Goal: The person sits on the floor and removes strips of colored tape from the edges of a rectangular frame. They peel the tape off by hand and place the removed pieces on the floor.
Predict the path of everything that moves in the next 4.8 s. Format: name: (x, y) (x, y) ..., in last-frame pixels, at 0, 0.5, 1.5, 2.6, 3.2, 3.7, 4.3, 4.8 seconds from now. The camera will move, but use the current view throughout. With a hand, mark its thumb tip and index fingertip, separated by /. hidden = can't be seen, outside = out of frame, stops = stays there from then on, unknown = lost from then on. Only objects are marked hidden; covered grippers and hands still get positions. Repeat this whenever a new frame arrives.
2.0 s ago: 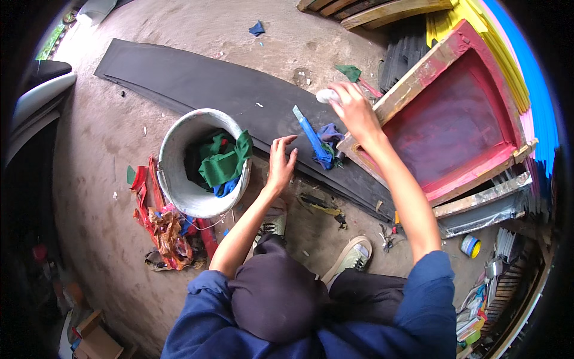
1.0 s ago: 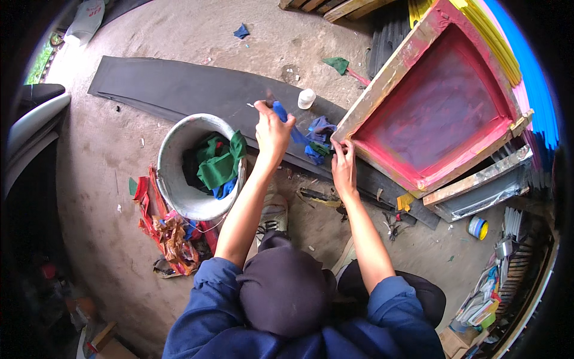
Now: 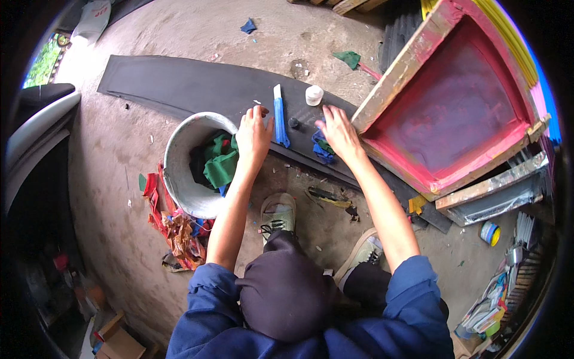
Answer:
crumpled blue and green rag: (324, 145) (333, 158) (185, 214) hidden hidden hidden hidden hidden
pink-stained wooden printing screen: (451, 106) (451, 106) (451, 106) (449, 113) (443, 113) (433, 102) (432, 101) (439, 108)
left hand: (271, 119)/(264, 112) (304, 151)/(303, 142) (188, 233)/(171, 224) (347, 140)/(347, 116) (344, 135)/(344, 112) (352, 139)/(341, 110) (352, 142)/(344, 110) (355, 144)/(348, 111)
right hand: (315, 124)/(321, 107) (338, 164)/(331, 158) (202, 193)/(192, 194) (364, 147)/(367, 139) (376, 149)/(379, 137) (431, 187)/(435, 180) (424, 179)/(426, 177) (421, 184)/(424, 183)

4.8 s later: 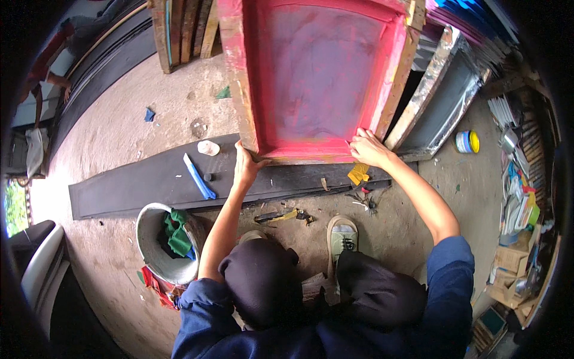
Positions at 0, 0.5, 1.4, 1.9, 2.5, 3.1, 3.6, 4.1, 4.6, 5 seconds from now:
long pink and yellow tape strip: (307, 151) (307, 151) (312, 153) (315, 157) (311, 150) (309, 152) (294, 175) (296, 186) (293, 169) (274, 155)
left hand: (268, 160)/(245, 138) (269, 160)/(244, 138) (270, 162)/(247, 137) (271, 137)/(244, 118) (246, 114)/(242, 111) (247, 114)/(242, 113) (247, 113)/(248, 113) (249, 115)/(245, 109) (248, 131)/(254, 125) (243, 136)/(252, 133)
right hand: (351, 153)/(355, 149) (352, 151)/(356, 150) (353, 135)/(356, 136) (380, 131)/(383, 127) (349, 150)/(357, 150) (324, 160)/(328, 171) (308, 203)/(313, 212) (321, 222)/(333, 223) (313, 140)/(332, 130) (280, 159)/(289, 163)

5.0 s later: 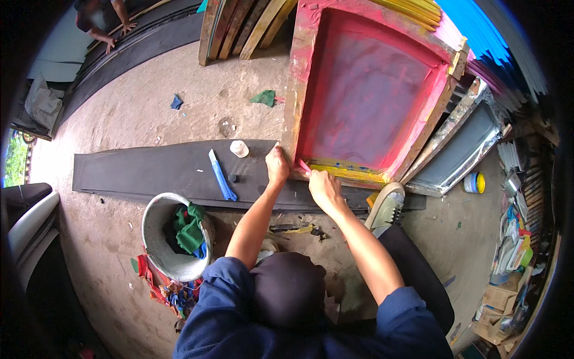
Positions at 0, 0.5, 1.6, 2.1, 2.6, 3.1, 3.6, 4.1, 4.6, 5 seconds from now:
long pink and yellow tape strip: (307, 169) (318, 168) (394, 127) (362, 130) (446, 90) (397, 120) (365, 112) (393, 52) (419, 117) (399, 119)
left hand: (278, 144)/(285, 142) (278, 145)/(284, 143) (282, 103)/(287, 100) (287, 97)/(291, 106) (288, 97)/(291, 106) (289, 95)/(290, 99) (281, 64)/(286, 67) (307, 15)/(306, 30) (301, 18)/(291, 26) (329, 90)/(304, 76)
right hand: (310, 173)/(317, 179) (334, 182)/(337, 188) (307, 136)/(331, 113) (339, 115)/(342, 115) (445, 73)/(444, 72) (425, 120)/(420, 113) (376, 72)/(386, 69) (318, 39)/(329, 50) (421, 98)/(420, 112) (433, 88)/(434, 92)

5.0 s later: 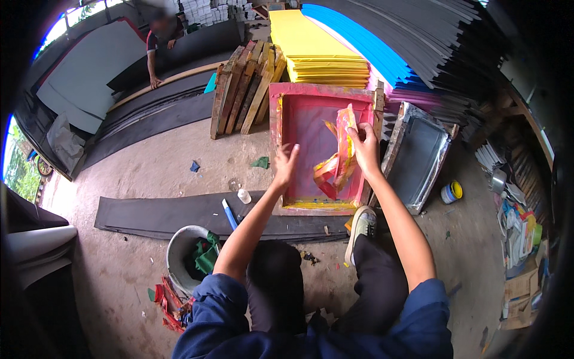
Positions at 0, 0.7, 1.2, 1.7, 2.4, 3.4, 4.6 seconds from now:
long pink and yellow tape strip: (341, 154) (337, 182) (309, 182) (297, 164) (319, 261) stops
left hand: (296, 147)/(283, 142) (345, 177)/(337, 155) (319, 181)/(314, 173) (286, 172)/(270, 166) (278, 219)/(271, 202) (295, 217)/(275, 194) (297, 212)/(274, 192)
right hand: (348, 127)/(353, 129) (344, 154)/(353, 150) (374, 169)/(377, 164) (304, 169)/(307, 157) (313, 206)/(312, 204) (297, 205)/(295, 201) (296, 204)/(298, 203)

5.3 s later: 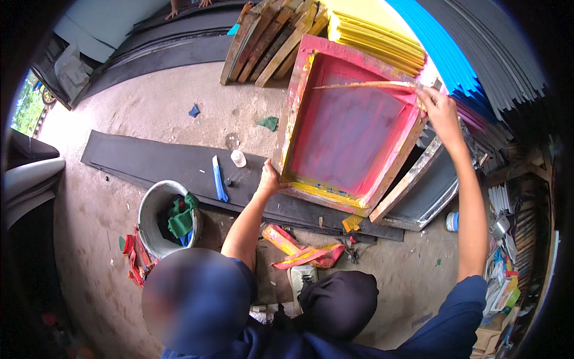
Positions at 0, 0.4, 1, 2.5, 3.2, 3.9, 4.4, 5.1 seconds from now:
thin pink tape strip: (390, 86) (471, 113) (329, 199) (319, 205) (314, 210) (300, 213) (293, 210) (293, 210)
left hand: (288, 186)/(268, 156) (289, 187)/(269, 158) (282, 193)/(263, 166) (282, 194)/(260, 169) (291, 218)/(284, 214) (290, 217)/(288, 215) (272, 185)/(275, 182) (292, 120)/(284, 112)
right hand: (416, 89)/(419, 93) (499, 121)/(493, 113) (291, 210)/(304, 201) (292, 222)/(294, 211) (292, 225)/(293, 212) (337, 173)/(336, 169) (313, 103)/(322, 86) (324, 76)/(328, 76)

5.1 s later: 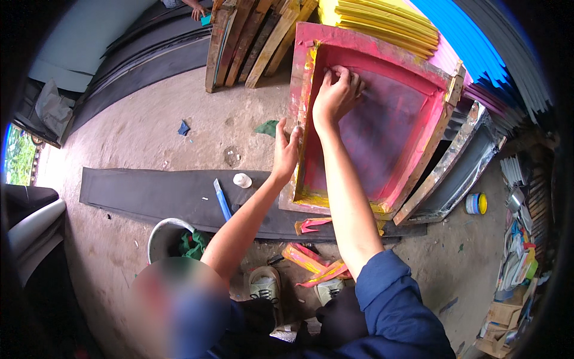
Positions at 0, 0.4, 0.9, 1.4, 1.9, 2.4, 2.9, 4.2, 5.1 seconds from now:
short pink tape piece: hidden hidden hidden (321, 68) (326, 63) (324, 61) (325, 57) (321, 228) (305, 231)
left hand: (298, 129)/(286, 119) (297, 130)/(284, 119) (298, 129)/(288, 119) (296, 129)/(285, 119) (298, 128)/(286, 119) (298, 129)/(286, 120) (297, 128)/(286, 119) (292, 138)/(279, 124) (288, 198)/(271, 180)
right hand: (328, 71)/(333, 70) (328, 71)/(333, 70) (328, 67)/(333, 65) (325, 66)/(329, 66) (325, 63)/(331, 58) (325, 61)/(326, 59) (322, 61)/(330, 54) (339, 227)/(341, 222) (318, 228)/(309, 216)

